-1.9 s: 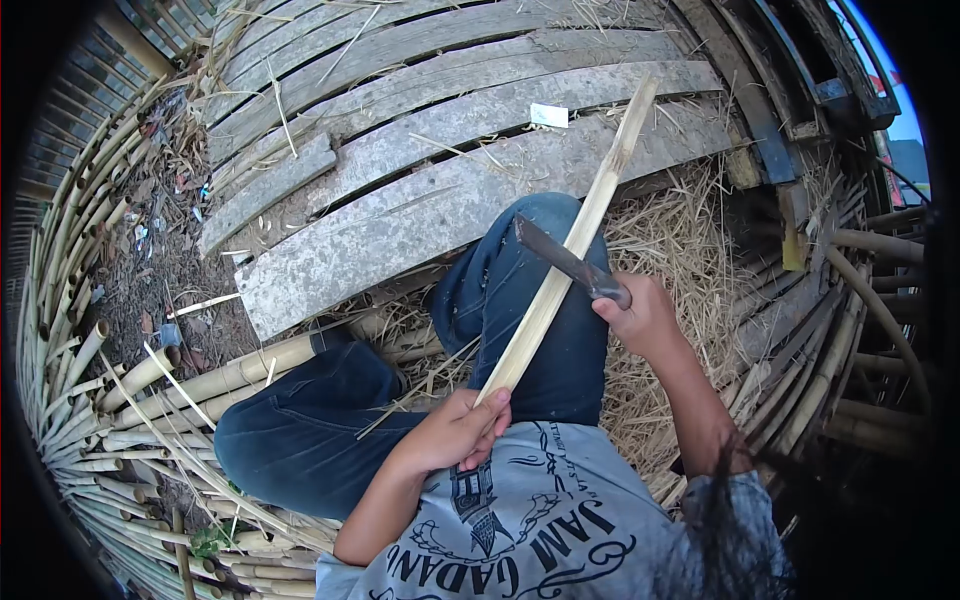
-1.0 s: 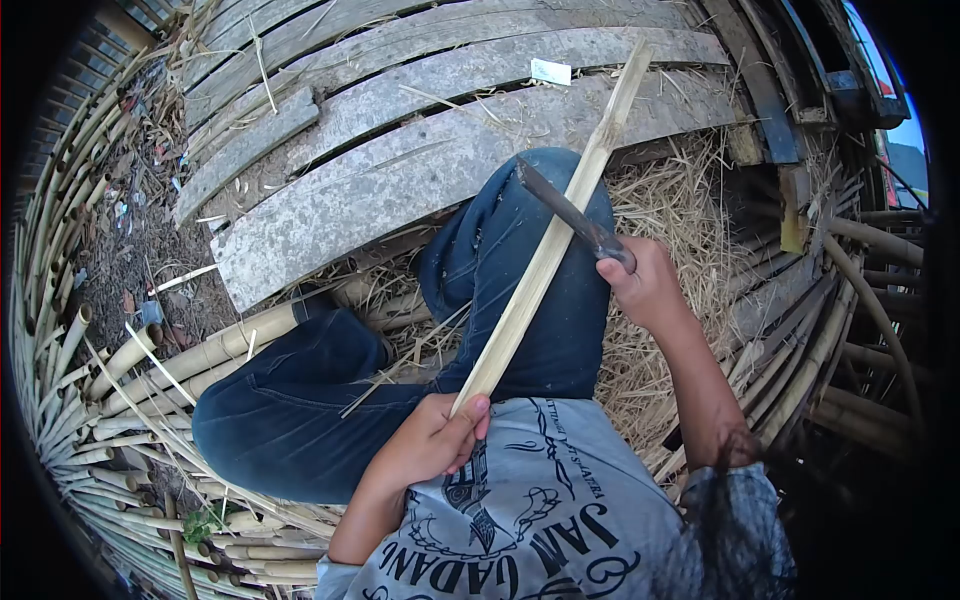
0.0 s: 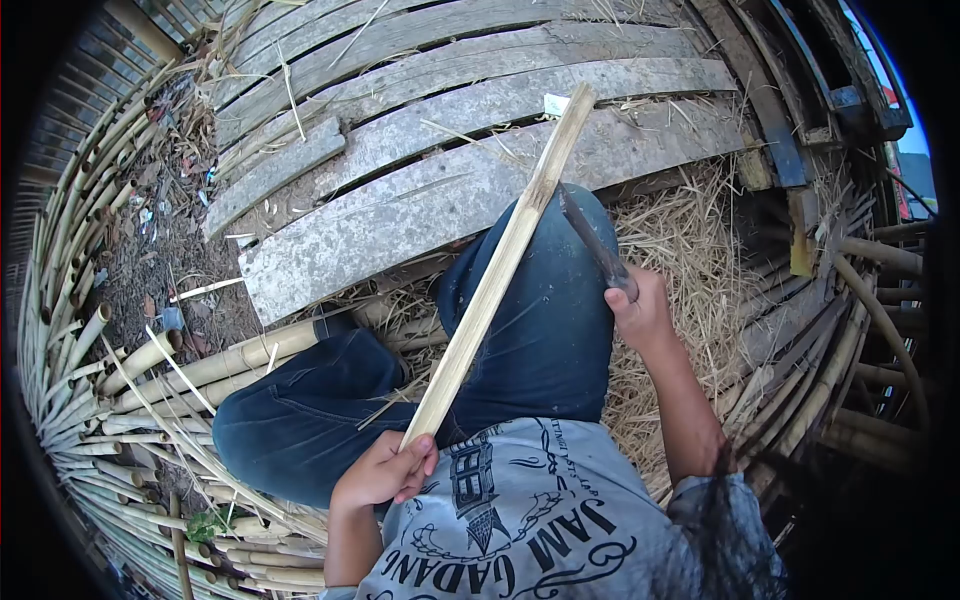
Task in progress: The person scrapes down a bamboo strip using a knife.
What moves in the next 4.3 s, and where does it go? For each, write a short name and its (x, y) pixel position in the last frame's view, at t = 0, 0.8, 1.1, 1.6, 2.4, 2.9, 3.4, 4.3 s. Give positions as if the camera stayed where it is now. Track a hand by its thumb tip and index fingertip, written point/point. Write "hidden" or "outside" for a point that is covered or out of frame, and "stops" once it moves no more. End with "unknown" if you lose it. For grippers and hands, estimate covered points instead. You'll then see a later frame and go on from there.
long pale bamboo strip: (501, 267) (590, 207) (598, 197) (586, 197) (579, 210) (587, 221) (591, 208) (592, 205)
broad-bladed metal knife: (597, 247) (584, 260) (567, 275) (548, 281) (602, 164) (631, 169) (596, 230) (576, 253)
left hand: (426, 436)/(425, 475) (494, 355)/(469, 356) (508, 352)/(483, 352) (528, 386)/(505, 384) (534, 402)/(513, 398) stops
right hand: (602, 288)/(617, 294) (591, 305)/(620, 300) (589, 318)/(623, 305) (582, 323)/(628, 301) (623, 222)/(660, 226) (648, 209)/(686, 211) (627, 263)/(666, 236) (623, 275)/(654, 265)

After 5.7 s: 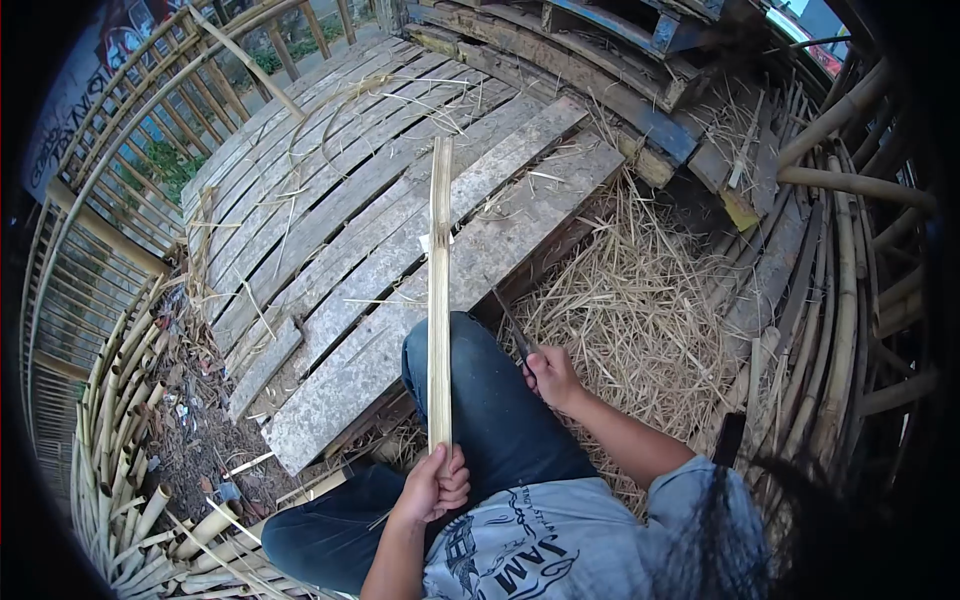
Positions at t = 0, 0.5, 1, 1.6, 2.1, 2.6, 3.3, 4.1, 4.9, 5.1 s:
long pale bamboo strip: (439, 297) (486, 323) (475, 344) (473, 335) (480, 337) (479, 318) (486, 321) (512, 365) (476, 330) (472, 319)
broad-bladed metal knife: (519, 336) (467, 382) (490, 299) (498, 344) (603, 305) (471, 341) (483, 388) (606, 230) (491, 276) (476, 331)
left hand: (442, 442)/(451, 471) (466, 463)/(463, 488) (479, 486)/(468, 504) (486, 497)/(463, 503) (490, 498)/(466, 502) (488, 475)/(463, 476) (483, 487)/(459, 486) (477, 506)/(453, 504) (494, 481)/(474, 477) (491, 487)/(473, 482)
right hand: (524, 354)/(532, 375) (499, 400)/(529, 376) (510, 333)/(545, 332) (516, 360)/(545, 335) (603, 312)/(582, 341) (499, 361)/(536, 336) (504, 411)/(527, 388) (598, 243)/(598, 274) (514, 293)/(543, 293) (502, 359)/(531, 350)

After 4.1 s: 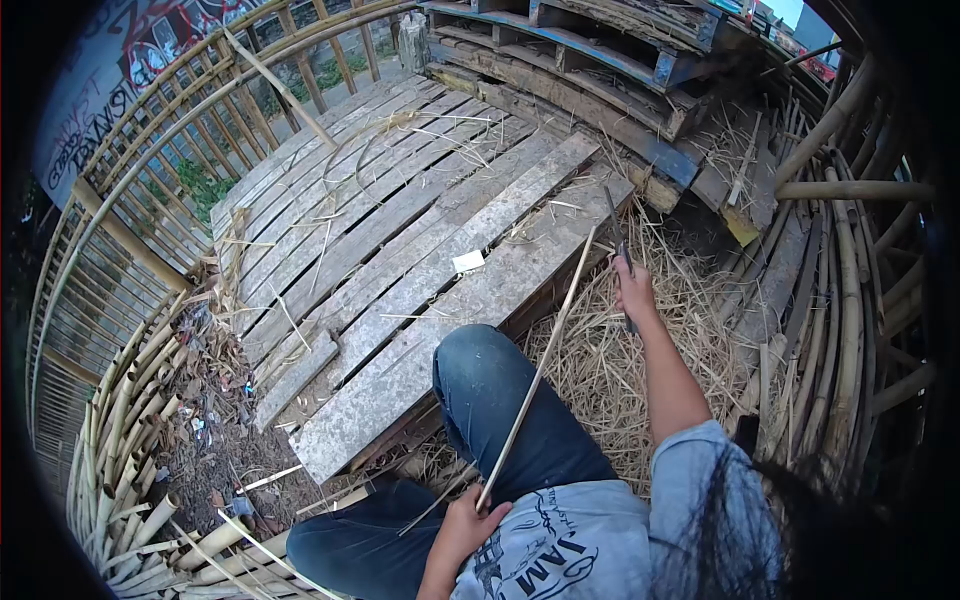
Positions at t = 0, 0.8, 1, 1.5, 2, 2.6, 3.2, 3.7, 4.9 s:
long pale bamboo strip: (542, 369) (511, 333) (507, 323) (509, 339) (511, 347) (454, 321) (466, 319) (481, 319) (482, 333)
broad-bladed metal knife: (621, 247) (522, 289) (511, 336) (514, 368) (588, 254) (537, 307) (488, 356) (520, 339) (494, 360)
left hand: (510, 504)/(486, 502) (528, 472)/(510, 469) (526, 478)/(509, 475) (522, 478)/(501, 477) (520, 487)/(497, 485) (498, 463)/(474, 463) (509, 471)/(480, 472) (515, 473)/(492, 471) (525, 476)/(500, 473)
right hand: (614, 259)/(615, 288) (543, 302)/(568, 305) (535, 359)/(559, 354) (552, 359)/(559, 346) (606, 291)/(617, 293) (551, 347)/(561, 342) (530, 336)/(538, 323) (548, 358)/(561, 343) (538, 341)/(536, 331)

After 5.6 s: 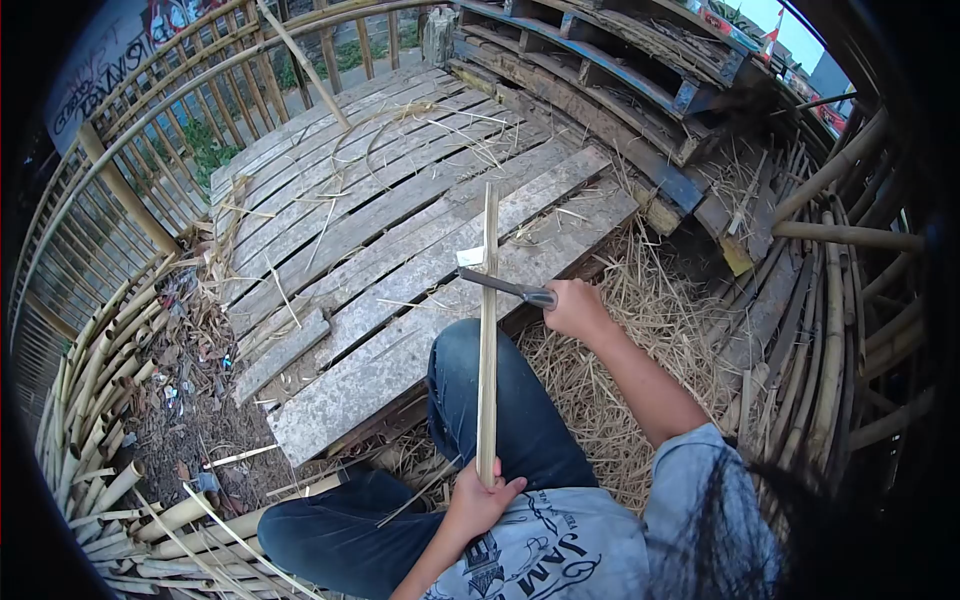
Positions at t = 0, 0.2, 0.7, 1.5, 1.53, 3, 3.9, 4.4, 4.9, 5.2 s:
long pale bamboo strip: (489, 330) (491, 328) (497, 334) (491, 322) (493, 321) (494, 319) (507, 312) (511, 315) (504, 315) (505, 312)
broad-bladed metal knife: (507, 286) (491, 377) (506, 306) (485, 381) (487, 378) (485, 347) (494, 363) (526, 287) (525, 287) (498, 379)
left hand: (522, 483)/(497, 476) (515, 481)/(489, 477) (517, 488)/(492, 484) (517, 470)/(490, 469) (517, 469)/(490, 468) (513, 478)/(488, 473) (520, 468)/(496, 465) (517, 457)/(496, 448) (519, 464)/(502, 452) (512, 462)/(493, 453)
right hand: (551, 307)/(553, 300) (546, 356)/(543, 340) (552, 301)/(552, 287) (541, 364)/(538, 351) (540, 364)/(538, 351) (542, 337)/(535, 322) (537, 355)/(540, 348) (557, 298)/(562, 294) (555, 302)/(558, 301) (543, 354)/(542, 344)

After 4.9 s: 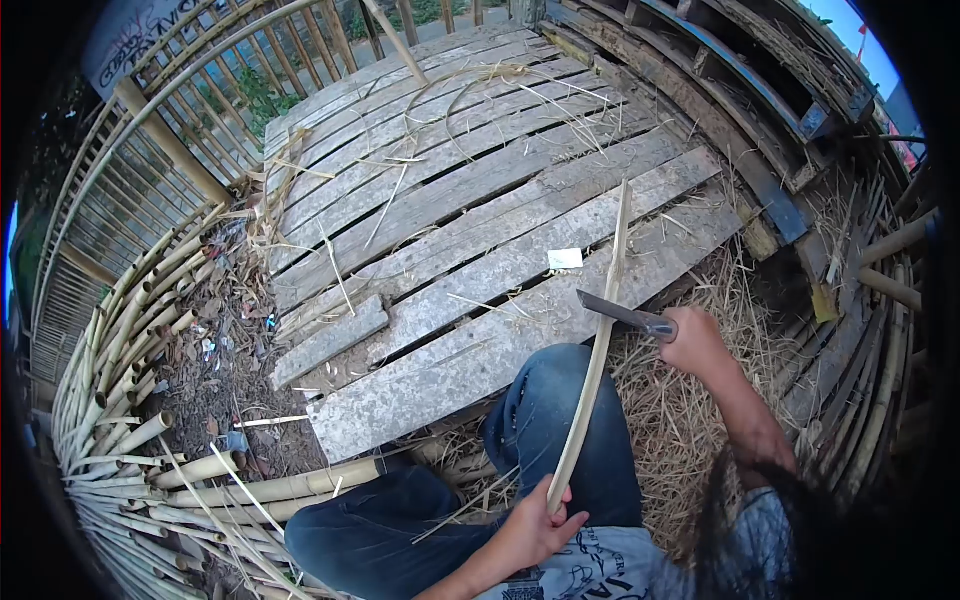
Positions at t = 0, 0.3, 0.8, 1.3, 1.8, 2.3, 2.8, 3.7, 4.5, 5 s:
long pale bamboo strip: (600, 348) (601, 344) (583, 367) (580, 351) (597, 363) (596, 372) (598, 372) (596, 363) (600, 356) (600, 373)
broad-bladed metal knife: (627, 315) (579, 420) (603, 341) (622, 358) (619, 289) (640, 280) (626, 305) (619, 301) (594, 391) (648, 252)
left hand: (581, 518)/(567, 504) (574, 516)/(557, 503) (572, 526)/(552, 513) (564, 524)/(540, 510) (590, 522)/(568, 506) (577, 536)/(555, 526) (579, 534)/(556, 523) (577, 532)/(557, 522) (569, 529)/(549, 523) (564, 540)/(543, 533)
right hand: (657, 341)/(660, 339) (633, 401)/(635, 389) (654, 343)/(657, 331) (653, 382)/(654, 375) (668, 308)/(668, 303) (671, 320)/(674, 309) (666, 323)/(668, 319) (664, 334)/(666, 318) (654, 341)/(657, 327) (683, 299)/(684, 285)

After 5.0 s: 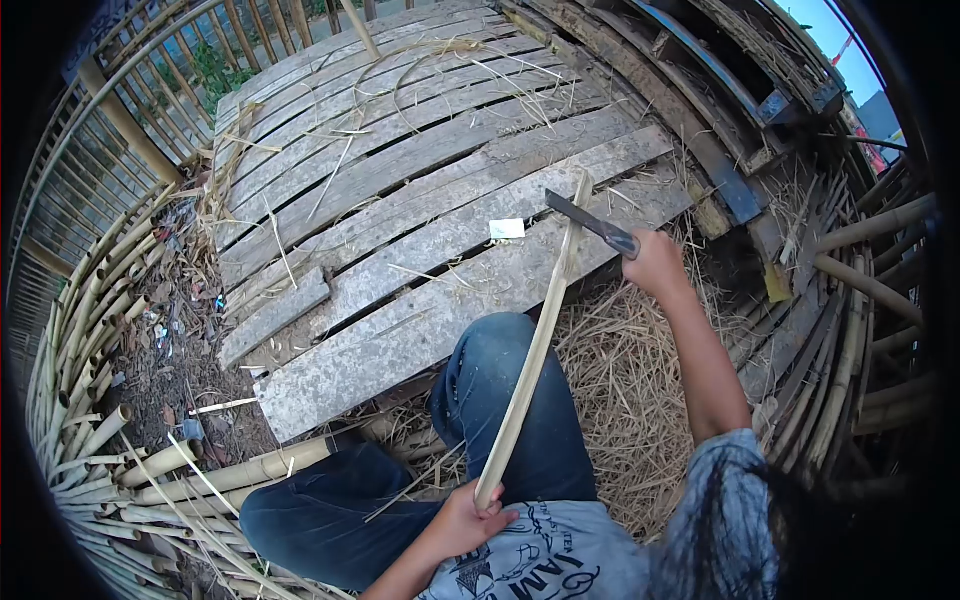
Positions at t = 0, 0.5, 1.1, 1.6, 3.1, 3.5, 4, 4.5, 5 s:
long pale bamboo strip: (542, 342) (547, 339) (543, 331) (543, 315) (534, 340) (533, 336) (521, 349) (499, 375) (502, 374)
broad-bladed metal knife: (591, 222) (598, 213) (618, 252) (605, 308) (511, 401) (508, 412) (506, 413) (532, 360) (541, 359)
left hand: (515, 513)/(492, 506) (513, 514)/(492, 506) (499, 517)/(476, 509) (473, 455)/(483, 486) (473, 475)/(456, 476) (470, 472)/(454, 474) (469, 479)/(449, 477) (455, 507)/(437, 506) (454, 514)/(438, 517)
right hand: (628, 269)/(629, 255) (636, 243)/(641, 231) (618, 292)/(628, 292) (604, 332)/(583, 352) (525, 433)/(564, 414) (527, 442)/(563, 418) (519, 446)/(560, 416) (532, 406)/(570, 395) (540, 408)/(574, 392)

